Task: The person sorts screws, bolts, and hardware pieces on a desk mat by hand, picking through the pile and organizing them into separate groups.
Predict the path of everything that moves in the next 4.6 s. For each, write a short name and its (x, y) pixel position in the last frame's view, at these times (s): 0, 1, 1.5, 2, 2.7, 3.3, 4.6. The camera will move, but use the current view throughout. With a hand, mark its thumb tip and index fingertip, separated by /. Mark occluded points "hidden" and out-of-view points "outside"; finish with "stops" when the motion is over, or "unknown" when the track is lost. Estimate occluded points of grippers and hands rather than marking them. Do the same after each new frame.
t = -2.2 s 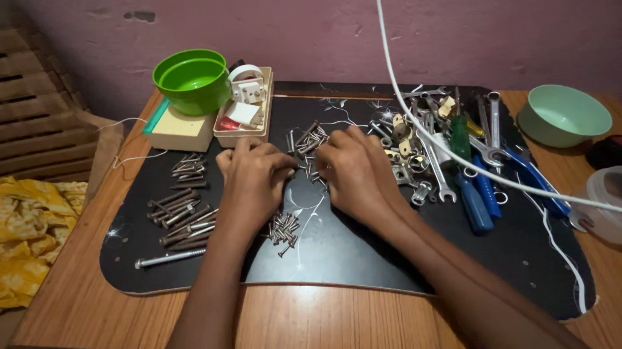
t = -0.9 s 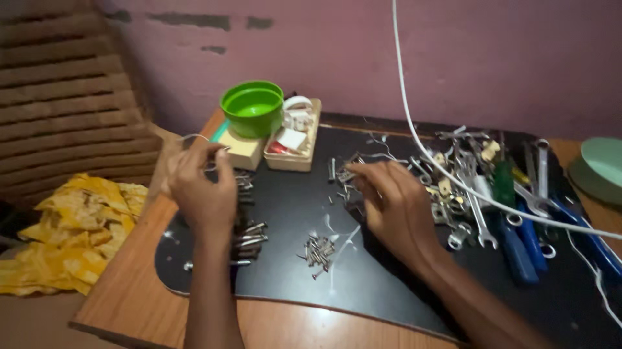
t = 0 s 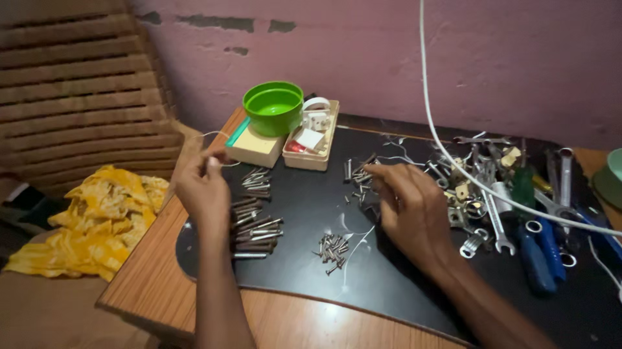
slim silver screw: hidden (221, 200) (246, 168) hidden hidden hidden hidden
left hand: (214, 157)/(221, 151) (210, 203)/(213, 193) (242, 168)/(240, 162) (253, 170)/(252, 165) (330, 156)/(332, 149) (340, 175)/(347, 171) (350, 180)/(353, 176)
right hand: (381, 188)/(368, 168) (376, 187)/(368, 176) (376, 192)/(365, 175) (367, 191)/(357, 178) (422, 178)/(427, 173) (406, 208)/(412, 204) (409, 203)/(391, 196)

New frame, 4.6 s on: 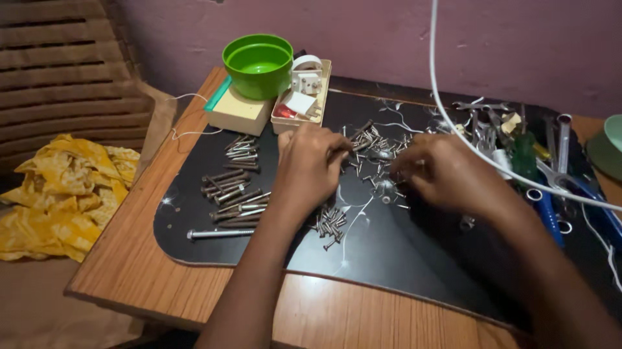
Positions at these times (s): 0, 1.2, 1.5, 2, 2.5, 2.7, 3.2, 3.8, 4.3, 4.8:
small steel screw: hidden hidden hidden (382, 161) (373, 173) (369, 193) (336, 218) hidden hidden hidden
left hand: (345, 154)/(348, 151) (352, 171)/(350, 166) (352, 172)/(352, 166) (354, 174)/(358, 166) (351, 169)/(355, 167) (346, 157)/(352, 154) (336, 146)/(343, 136) (333, 146)/(341, 136) stops
right hand: (404, 178)/(387, 171) (386, 186)/(396, 176) (388, 181)/(390, 176) (388, 160)/(391, 155) (381, 173)/(378, 163) (372, 195)/(370, 187) (344, 222)/(343, 216) (358, 206)/(344, 199) (369, 207)/(346, 187) (401, 179)/(398, 173)

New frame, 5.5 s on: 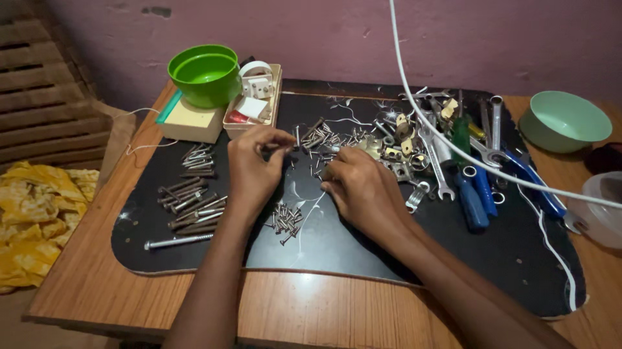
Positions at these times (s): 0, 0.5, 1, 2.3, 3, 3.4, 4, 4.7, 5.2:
left hand: (285, 146)/(291, 138) (282, 148)/(289, 139) (281, 148)/(288, 139) (286, 153)/(297, 144) (292, 154)/(300, 144) (289, 157)/(303, 145) (320, 168)/(320, 157) (314, 158)/(314, 152) (312, 160)/(323, 150)
right hand: (324, 189)/(330, 180) (324, 168)/(332, 166) (320, 191)/(307, 180) (338, 179)/(323, 169) (325, 183)/(331, 181) (327, 181)/(331, 180) (328, 166)/(333, 161) (335, 173)/(329, 163) (334, 171)/(333, 166)

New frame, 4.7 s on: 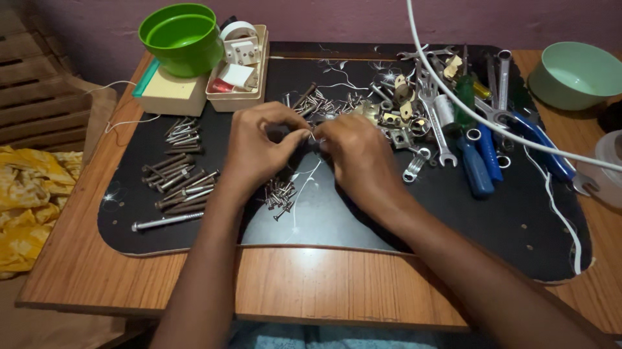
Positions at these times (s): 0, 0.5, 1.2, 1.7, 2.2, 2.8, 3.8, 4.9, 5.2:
thin pointed screw: (312, 136) (316, 137) (288, 101) (273, 99) (261, 88) (259, 89) (257, 91) (305, 131) (314, 136)
left hand: (305, 130)/(303, 124) (303, 132)/(313, 121) (285, 109)/(282, 101) (273, 107)/(268, 101) (260, 96)/(252, 86) (260, 98)/(256, 85) (257, 101)/(254, 90) (304, 134)/(309, 123) (313, 138)/(317, 124)
right hand: (328, 145)/(321, 135) (325, 143)/(324, 138) (321, 150)/(318, 145) (324, 158)/(329, 156) (328, 141)/(309, 127) (293, 182)/(288, 171) (299, 176)/(279, 168) (305, 145)/(309, 129) (317, 135)/(322, 132)

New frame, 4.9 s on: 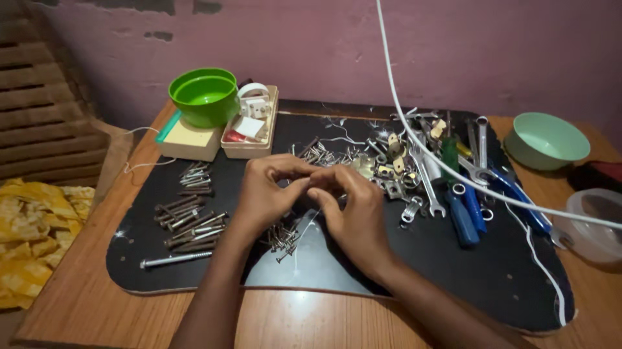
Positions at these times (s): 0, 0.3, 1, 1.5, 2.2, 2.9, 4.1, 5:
thin pointed screw: (311, 177) (319, 184) (315, 187) (300, 216) hidden hidden hidden hidden
left hand: (310, 180)/(315, 170) (318, 184)/(322, 173) (274, 149)/(278, 138) (274, 148)/(272, 134) (276, 151)/(275, 139) stops
right hand: (312, 192)/(316, 178) (323, 183)/(328, 181) (326, 187)/(319, 181) (304, 213)/(302, 206) (307, 214)/(286, 211) (311, 219)/(284, 208) (361, 197)/(354, 193) (339, 196)/(335, 189)

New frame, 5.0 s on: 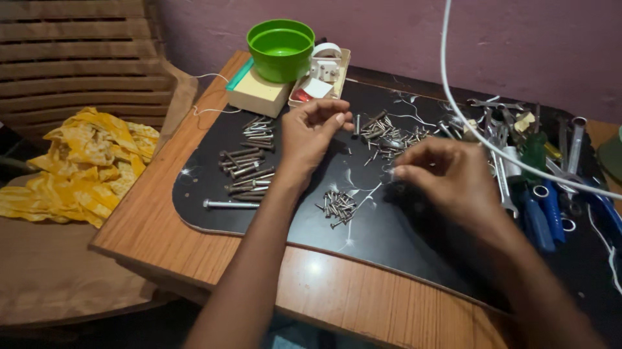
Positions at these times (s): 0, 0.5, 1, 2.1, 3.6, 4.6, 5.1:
short steel screw: (391, 172) (354, 190) (323, 212) hidden hidden hidden hidden
left hand: (342, 116)/(345, 105) (344, 115)/(346, 104) (341, 117)/(343, 106) (357, 138)/(353, 112) (345, 136)/(354, 128) (350, 137)/(359, 131) (350, 137)/(359, 130)
right hand: (403, 173)/(400, 165) (362, 190)/(361, 181) (335, 221)/(328, 218) (272, 122)/(271, 109) (420, 134)/(413, 127) (406, 175)/(403, 174) (413, 188)/(406, 180)

